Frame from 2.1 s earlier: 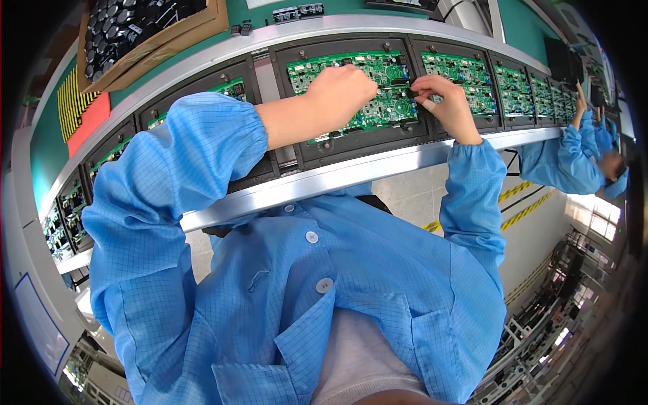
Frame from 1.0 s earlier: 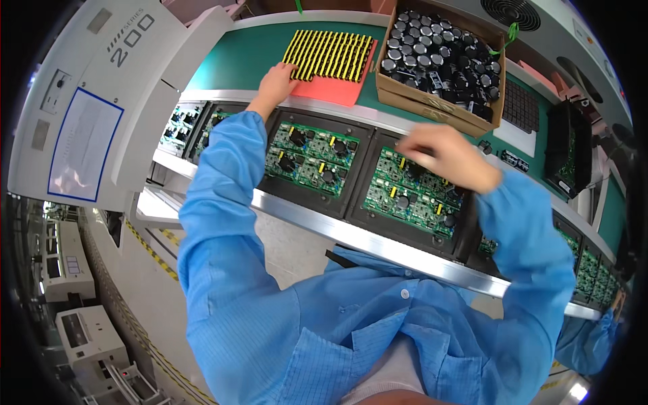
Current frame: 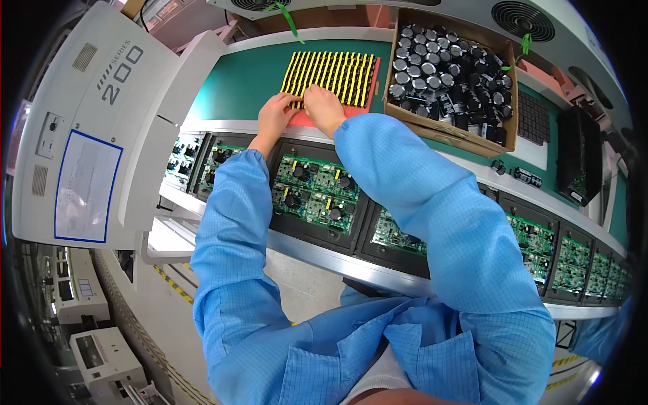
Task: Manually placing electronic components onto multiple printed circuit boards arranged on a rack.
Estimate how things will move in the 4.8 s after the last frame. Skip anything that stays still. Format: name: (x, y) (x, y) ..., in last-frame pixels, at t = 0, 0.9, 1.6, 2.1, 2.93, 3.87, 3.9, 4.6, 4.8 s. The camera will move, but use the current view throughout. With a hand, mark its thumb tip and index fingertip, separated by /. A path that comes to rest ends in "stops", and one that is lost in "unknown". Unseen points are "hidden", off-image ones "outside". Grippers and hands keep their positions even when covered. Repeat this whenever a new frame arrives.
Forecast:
small yellow and black transformer: hidden (489, 201) (506, 223) (513, 227) stops
small yellow and black transformer: hidden (474, 194) (492, 225) (502, 244) (497, 252) stops
small yellow and black transformer: hidden (542, 233) (537, 235) (534, 259) stops
black cylindrical capacitor: hidden hidden hidden hidden hidden (462, 86) (462, 89) (516, 226) (512, 228)
left hand: (298, 109)/(297, 98) (478, 205)/(487, 194) (496, 223)/(502, 216) (498, 256)/(503, 248) (490, 253)/(496, 249) (467, 98)/(467, 84) (465, 94)/(465, 81) (509, 229)/(520, 221) (502, 232)/(516, 225)
right hand: (307, 103)/(307, 99) (534, 236)/(539, 224) (530, 234)/(534, 223) (531, 264)/(535, 251) (538, 260)/(542, 249) (500, 96)/(499, 98) (500, 96)/(499, 98) (541, 245)/(546, 231) (537, 247)/(541, 232)

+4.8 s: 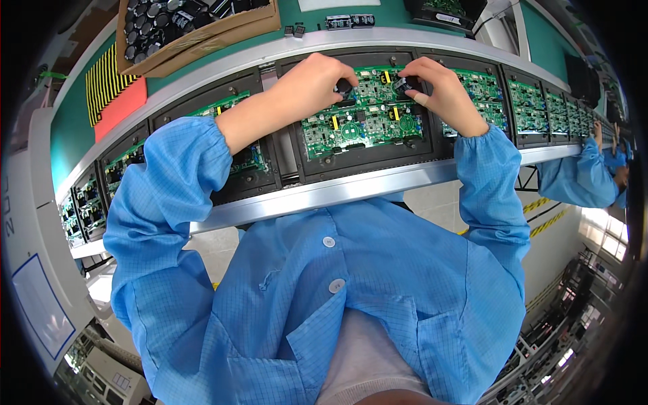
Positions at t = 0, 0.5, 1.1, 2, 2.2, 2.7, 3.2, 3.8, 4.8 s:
black cylindrical capacitor: hidden hidden outside (411, 124) (407, 122) (404, 125) (413, 122) stops
left hand: (336, 98)/(353, 80) (338, 95)/(356, 83) (335, 90)/(345, 80) (336, 134)/(346, 111) (337, 142)/(349, 123) (336, 137)/(351, 124) (330, 144)/(346, 127) (330, 127)/(345, 110) (338, 111)/(347, 103)
right hand: (410, 94)/(402, 73) (405, 93)/(393, 76) outside (420, 134)/(414, 114) (412, 133)/(407, 114) (404, 133)/(399, 114) (439, 89)/(439, 75) outside outside

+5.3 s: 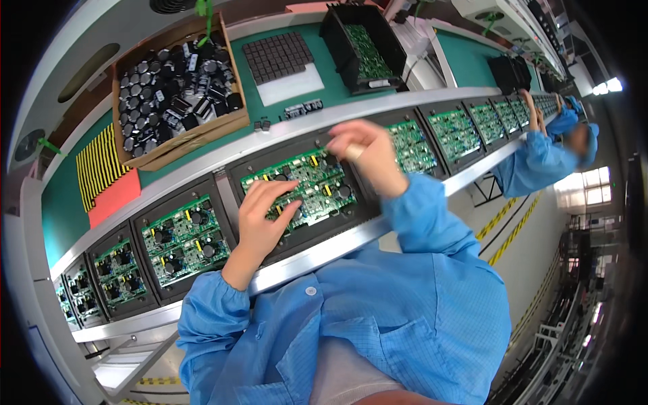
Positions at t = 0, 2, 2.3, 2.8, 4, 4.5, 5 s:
left hand: (296, 201)/(294, 186) (360, 175)/(363, 173) (353, 176)/(358, 177) (349, 176)/(357, 176) (352, 178)/(354, 178) (336, 174)/(341, 171) (312, 146)/(317, 142)
right hand: (334, 147)/(331, 131) (418, 132)/(419, 126) (408, 142)/(409, 136) (409, 139)/(410, 133) (408, 162)/(409, 152) (405, 165)/(407, 158) (405, 165)/(408, 161)

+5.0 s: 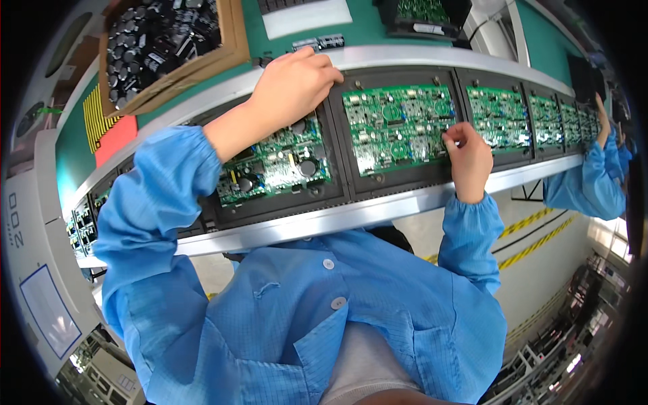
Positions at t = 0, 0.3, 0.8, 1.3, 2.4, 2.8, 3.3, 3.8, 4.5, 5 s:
small dark rectangular component: hidden hidden (308, 7) (397, 85) hidden hidden hidden hidden hidden hidden
small dark rectangular component: hidden hidden outside (431, 29) (461, 108) (454, 125) hidden hidden hidden hidden
left hand: (326, 88)/(335, 83) (305, 3)/outside (308, 14)/(311, 2) (390, 91)/(396, 81) (391, 92)/(396, 90) (408, 125)/(411, 117) (398, 130)/(399, 128) (404, 134)/(409, 130) (425, 142)/(436, 107) (407, 151)/(408, 120)
right hand: (449, 135)/(453, 132) (407, 71)/(411, 61) outside (434, 38)/(431, 21) (466, 116)/(467, 100) (457, 132)/(456, 121) (468, 133)/(466, 125) (423, 104)/(418, 96) (142, 140)/(97, 163) (163, 136)/(118, 164)

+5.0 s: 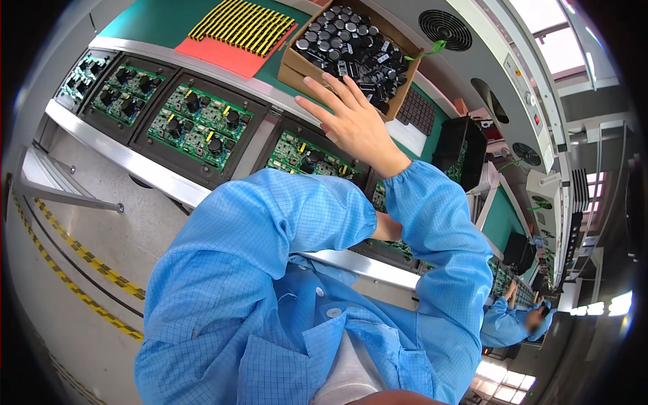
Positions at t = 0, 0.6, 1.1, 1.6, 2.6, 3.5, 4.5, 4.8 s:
small yellow and black transformer: hidden hidden hidden hidden (367, 130) (367, 189) (369, 188) (374, 187)
small yellow and black transformer: hidden hidden hidden hidden (360, 127) hidden hidden (363, 209)
small yellow and black transformer: hidden hidden hidden hidden (405, 212) (401, 230) (392, 227) (392, 227)
left hand: (420, 235)/(418, 225) (298, 168)/(302, 164) (248, 55)/(253, 45) (249, 56)/(251, 49) (358, 134)/(370, 124) (358, 190)/(364, 185) (362, 189)/(369, 185) (356, 217)/(364, 212)
right hand: (325, 124)/(297, 97) (303, 125)/(276, 98) (258, 56)/(259, 49) (260, 53)/(262, 49) (400, 216)/(405, 203) (399, 236)/(403, 224) (396, 236)/(402, 227) (399, 250)/(405, 245)

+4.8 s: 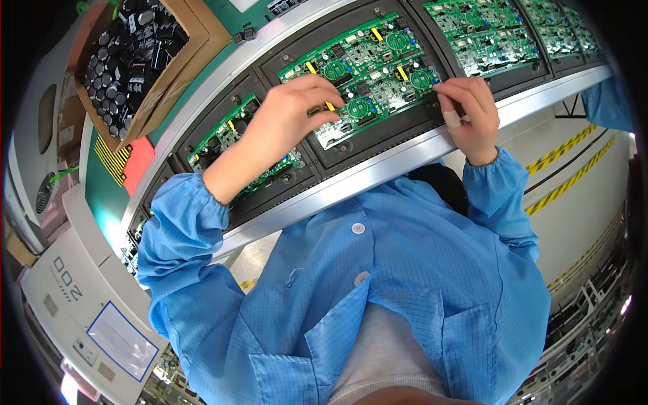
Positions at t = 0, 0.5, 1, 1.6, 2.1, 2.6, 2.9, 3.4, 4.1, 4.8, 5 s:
black cylindrical capacitor: hidden hidden hidden hidden (154, 24) (184, 78) (313, 65) (323, 70) stops
black cylindrical capacitor: hidden hidden hidden hidden hidden (367, 7) (399, 32) (396, 41) (374, 44) stops
black cylindrical capacitor: hidden hidden hidden hidden hidden hidden hidden hidden hidden outside (428, 19)
left hand: (336, 119)/(338, 103) (330, 115)/(336, 104) (148, 51)/(130, 19) (156, 41)/(151, 19) (156, 34)/(160, 11) (218, 77)/(193, 50) (332, 75)/(336, 51) (329, 82)/(337, 56) (323, 68)/(333, 57) (300, 49)/(322, 29) (156, 15)/outside
right hand: (441, 93)/(440, 84) (442, 86)/(439, 78) (399, 52)/(387, 39) outside (176, 4)/outside (384, 16)/outside (415, 41)/(397, 22) (405, 50)/(387, 33) outside outside (445, 28)/(425, 6)

